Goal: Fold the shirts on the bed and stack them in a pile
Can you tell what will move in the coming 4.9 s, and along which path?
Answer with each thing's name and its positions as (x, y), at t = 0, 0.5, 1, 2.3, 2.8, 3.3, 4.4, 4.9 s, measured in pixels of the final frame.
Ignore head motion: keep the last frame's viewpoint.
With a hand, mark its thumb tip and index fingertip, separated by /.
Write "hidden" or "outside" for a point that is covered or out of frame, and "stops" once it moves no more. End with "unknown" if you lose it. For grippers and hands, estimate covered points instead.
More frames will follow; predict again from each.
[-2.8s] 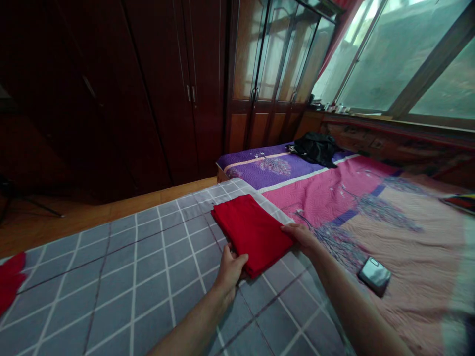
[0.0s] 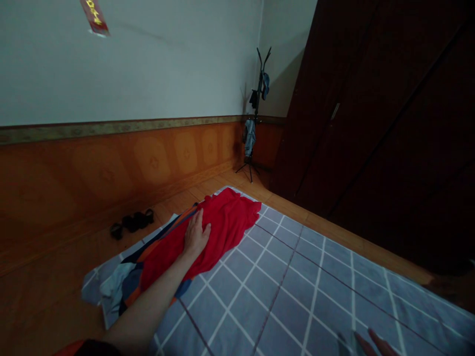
red shirt with cartoon eyes: (208, 232) (208, 233) (207, 241) (237, 251) (245, 260) (271, 285) (242, 255) (243, 261)
left hand: (208, 223)/(205, 210) (211, 227)/(214, 227) (243, 255)/(251, 257) (364, 327)/(371, 325) (309, 297)/(317, 293) (268, 275)/(271, 258) (302, 315)/(305, 306) (302, 303)/(300, 305)

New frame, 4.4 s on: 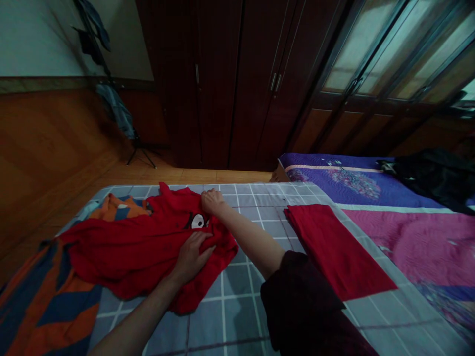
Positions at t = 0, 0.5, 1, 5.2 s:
red shirt with cartoon eyes: (156, 245) (160, 249) (163, 244) (224, 271)
left hand: (214, 246)/(215, 238) (209, 240)/(210, 241) (200, 238)/(200, 234) unknown
right hand: (199, 203)/(202, 197) (202, 192)/(205, 190) (248, 187)/(242, 187) unknown

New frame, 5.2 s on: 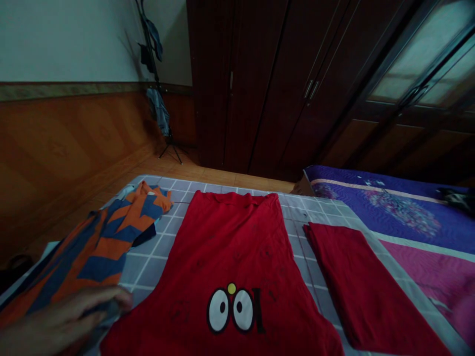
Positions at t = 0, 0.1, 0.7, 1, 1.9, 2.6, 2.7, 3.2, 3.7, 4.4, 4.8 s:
red shirt with cartoon eyes: (230, 277) (230, 277) (231, 261) (229, 258) (228, 260) (225, 257) (226, 256) (228, 256) stops

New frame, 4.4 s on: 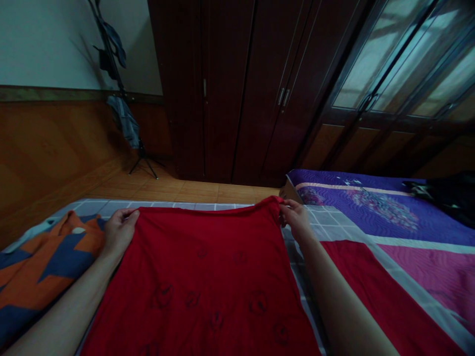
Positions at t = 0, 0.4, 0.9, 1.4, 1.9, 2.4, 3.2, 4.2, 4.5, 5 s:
red shirt with cartoon eyes: (206, 302) (206, 302) (206, 303) (207, 303) (208, 306) (199, 311) (199, 311) (199, 311) (199, 311) (186, 354)
left hand: (138, 212)/(136, 211) (146, 214)/(143, 214) (141, 212)/(141, 204) (152, 218)/(149, 209) (146, 215)/(148, 211) (173, 220)/(179, 211) (197, 253)/(204, 231) (187, 244)/(190, 222) (186, 242)/(190, 221) outside/(255, 331)
right hand: (276, 204)/(276, 207) (273, 209)/(273, 211) (270, 209)/(267, 205) (273, 215)/(270, 213) (275, 210)/(273, 212) (253, 216)/(253, 203) (219, 250)/(222, 225) (227, 296)/(234, 255) outside/(274, 313) outside

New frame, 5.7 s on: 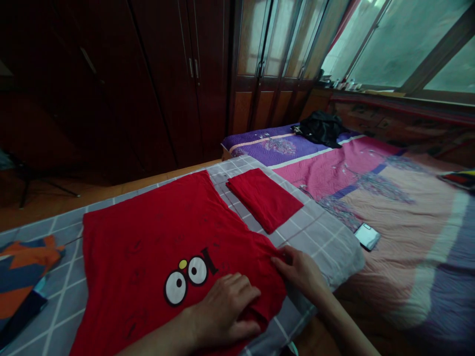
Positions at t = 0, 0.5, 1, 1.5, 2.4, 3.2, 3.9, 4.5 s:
left hand: (258, 324)/(256, 305) (253, 325)/(250, 316) (256, 331)/(255, 324) (261, 336)/(256, 323) (255, 267)/(269, 252) (247, 243)/(254, 239) (250, 252)/(264, 236) (246, 239)/(248, 218)
right hand: (274, 255)/(277, 257) (280, 238)/(282, 244) (279, 247)/(282, 247) (285, 243)/(289, 249) (275, 243)/(274, 243) (273, 254)/(267, 253) (269, 257)/(265, 256) (263, 290)/(248, 275)

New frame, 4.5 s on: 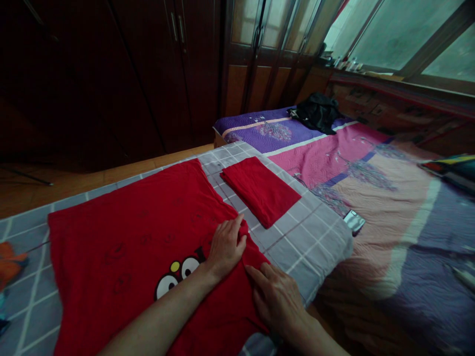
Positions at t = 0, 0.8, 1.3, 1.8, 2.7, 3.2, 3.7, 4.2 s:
red shirt with cartoon eyes: (159, 259) (159, 259) (157, 259) (162, 265) (182, 237) stops
left hand: (243, 236)/(246, 215) (244, 238)/(251, 234) (244, 244)/(249, 227) (236, 239)/(243, 217) outside outside outside outside
right hand: (261, 289)/(245, 273) (255, 276)/(252, 276) (249, 267)/(245, 260) (238, 280)/(238, 246) outside outside outside outside

